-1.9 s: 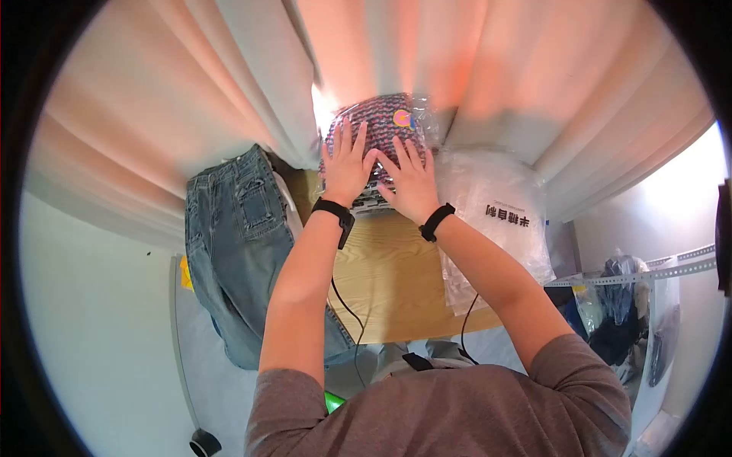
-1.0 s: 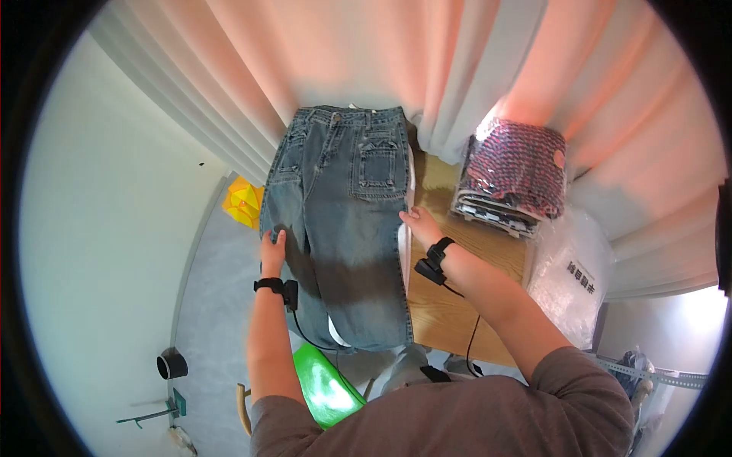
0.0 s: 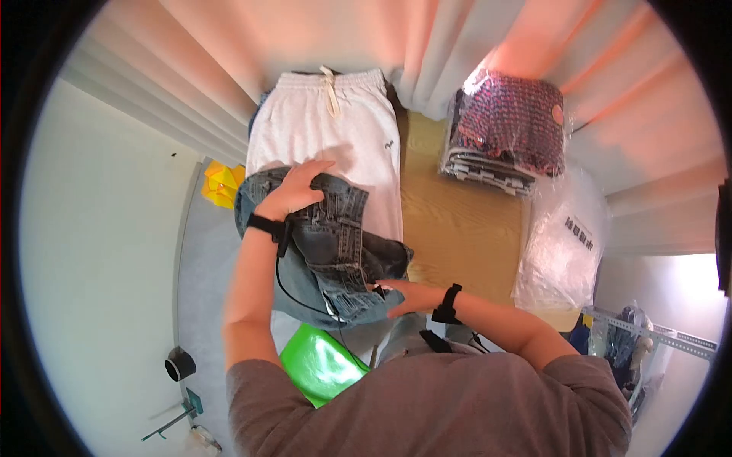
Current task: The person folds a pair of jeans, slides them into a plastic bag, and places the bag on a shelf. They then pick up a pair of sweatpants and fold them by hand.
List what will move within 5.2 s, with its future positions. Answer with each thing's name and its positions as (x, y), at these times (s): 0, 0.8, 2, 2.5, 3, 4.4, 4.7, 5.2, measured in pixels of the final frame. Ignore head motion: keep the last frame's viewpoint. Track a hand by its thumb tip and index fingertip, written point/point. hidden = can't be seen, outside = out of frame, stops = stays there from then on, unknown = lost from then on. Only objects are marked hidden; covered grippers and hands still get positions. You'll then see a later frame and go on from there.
blue denim jeans: (326, 246) (441, 394) outside outside outside outside outside outside
left hand: (320, 197)/(332, 162) (376, 357)/(365, 346) outside outside outside/(577, 441) (552, 456)/(564, 444) outside/(576, 456) outside
right hand: (390, 319)/(378, 281) (464, 351)/(457, 324) (621, 456)/(617, 451) outside/(607, 452) outside/(575, 451) outside/(566, 448) (566, 438)/(572, 425) (522, 408)/(527, 402)

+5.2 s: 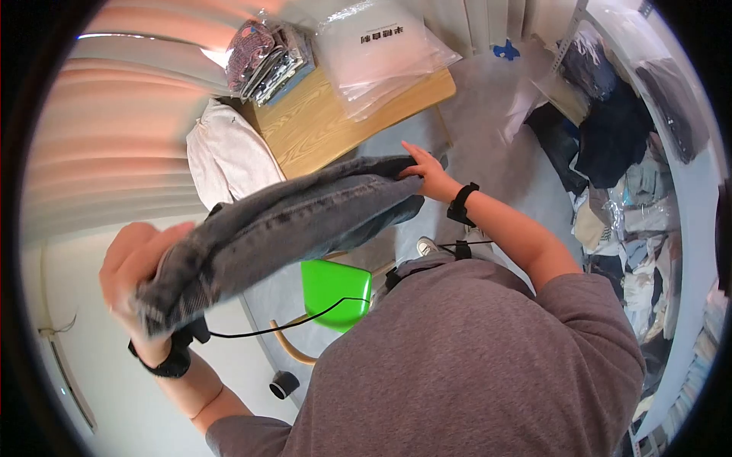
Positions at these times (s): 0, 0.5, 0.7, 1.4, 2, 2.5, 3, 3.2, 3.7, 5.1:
blue denim jeans: (303, 223) (285, 277) (282, 304) (291, 165) (259, 136) (322, 141) (300, 115) (300, 105) (307, 111) (297, 99)
left hand: (192, 267)/(174, 230) (144, 327)/(103, 301) (112, 346)/(81, 339) (106, 276)/(99, 270) (183, 210)/(185, 212) (210, 201)/(208, 207) (207, 200)/(203, 209) (207, 202)/(203, 211) (208, 208)/(203, 218) (225, 164)/(222, 171)
right hand: (407, 188)/(400, 176) (442, 208)/(436, 196) (460, 213)/(452, 203) (534, 98)/(532, 91) (369, 29)/(370, 25) (413, 50)/(416, 48) (392, 39)/(407, 42) (379, 24)/(384, 27) (388, 36)/(399, 31) (405, 10)/(412, 6)

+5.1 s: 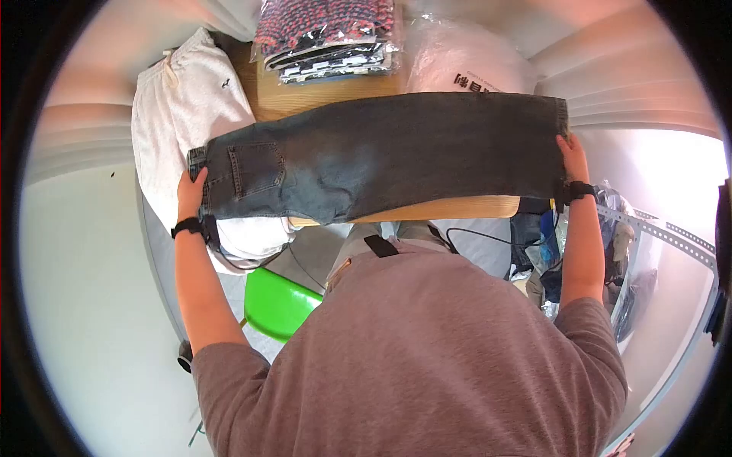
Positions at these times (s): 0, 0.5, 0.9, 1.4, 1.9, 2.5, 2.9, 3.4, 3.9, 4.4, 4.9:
blue denim jeans: (383, 154) (349, 157) (334, 160) (325, 161) (323, 167) (342, 161) (360, 158) (350, 157) (348, 150) (339, 155) (352, 145)
left hand: (203, 168)/(193, 174) (199, 194)/(183, 184) (277, 217)/(277, 196) (317, 222)/(323, 208) (315, 232)/(319, 211) (311, 221)/(319, 206) (311, 221)/(320, 206) (307, 218)/(309, 207) (307, 183)/(302, 187) (291, 194)/(290, 194) (333, 210)/(337, 182)
right hand: (556, 138)/(558, 131) (433, 154)/(443, 116) (392, 167)/(391, 137) (373, 203)/(360, 175) (361, 218)/(352, 191) (487, 171)/(479, 136) (541, 162)/(545, 143) (397, 202)/(388, 189) (400, 172)/(405, 171) (399, 176)/(405, 175) (413, 180)/(418, 175)

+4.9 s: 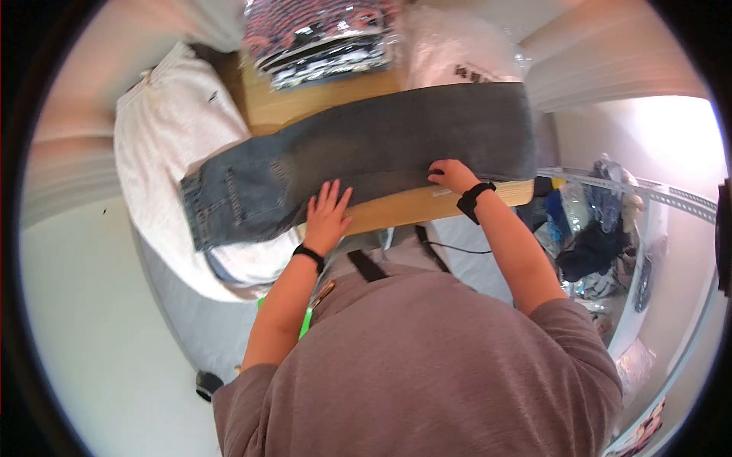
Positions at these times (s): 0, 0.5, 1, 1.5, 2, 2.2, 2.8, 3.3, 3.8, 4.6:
blue denim jeans: (360, 149) (400, 140) (419, 135) (390, 144) (354, 156) (347, 154) (346, 156) (340, 158) (317, 170) (294, 184)
right hand: (428, 178)/(432, 172) (536, 173)/(529, 182) (564, 152)/(555, 148) (487, 165)/(490, 135) (435, 188)/(416, 165) (441, 185)/(419, 165) (433, 193)/(415, 170) (481, 151)/(497, 142) (436, 165)/(429, 136) (377, 209)/(369, 185)

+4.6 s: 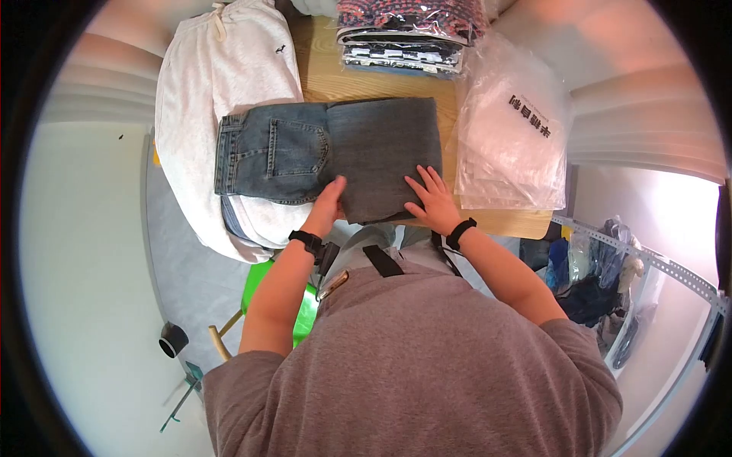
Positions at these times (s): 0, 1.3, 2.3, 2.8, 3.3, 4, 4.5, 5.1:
blue denim jeans: (343, 154) (336, 149) (383, 146) (389, 152) (389, 150) (382, 145) stops
clear plastic bag with black lettering: (515, 128) (515, 128) (515, 128) (515, 128) (515, 128) (532, 126) (535, 123) (539, 138)
left hand: (345, 185)/(352, 182) (236, 175)/(209, 182) (366, 208)/(375, 179) (380, 149)/(379, 117) (377, 150)/(373, 117) (457, 155)/(464, 131) (471, 137)/(461, 124) (471, 188)/(470, 178)
right hand: (411, 204)/(410, 179) (428, 202)/(412, 181) (414, 155)/(417, 153) (427, 162)/(451, 159) (419, 159)/(421, 158) (495, 175)/(504, 167) (532, 195)/(530, 199) (556, 199)/(551, 197)

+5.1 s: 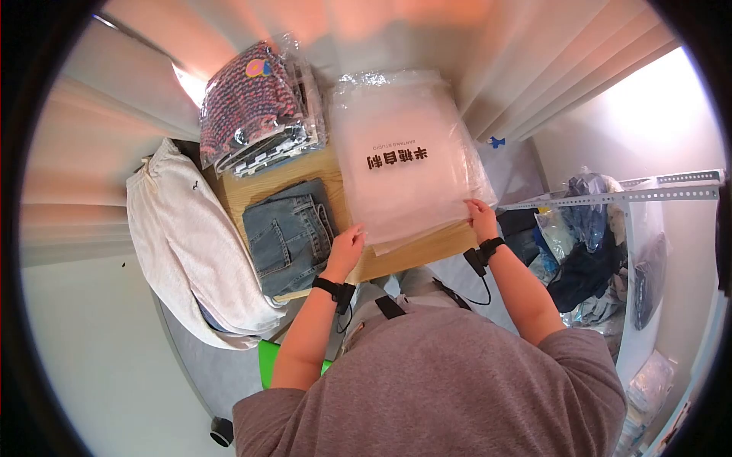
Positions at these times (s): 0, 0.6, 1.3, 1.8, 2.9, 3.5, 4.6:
blue denim jeans: (289, 236) (290, 240) (313, 252) (424, 196) (414, 188) (498, 211) (478, 309)
clear plastic bag with black lettering: (403, 160) (379, 168) (379, 168) (379, 168) (379, 168) (392, 163) (396, 178)
left hand: (363, 238)/(363, 228) (272, 269)/(252, 266) (282, 277)/(268, 253) (364, 175)/(364, 153) (395, 202)/(390, 199) (390, 227)/(389, 219) (387, 243)/(377, 240)
right hand: (468, 201)/(464, 201) (331, 239)/(345, 229) (352, 272)/(347, 253) (445, 248)/(445, 230) (428, 217)/(419, 214) (523, 245)/(521, 226) (494, 333)/(496, 316)

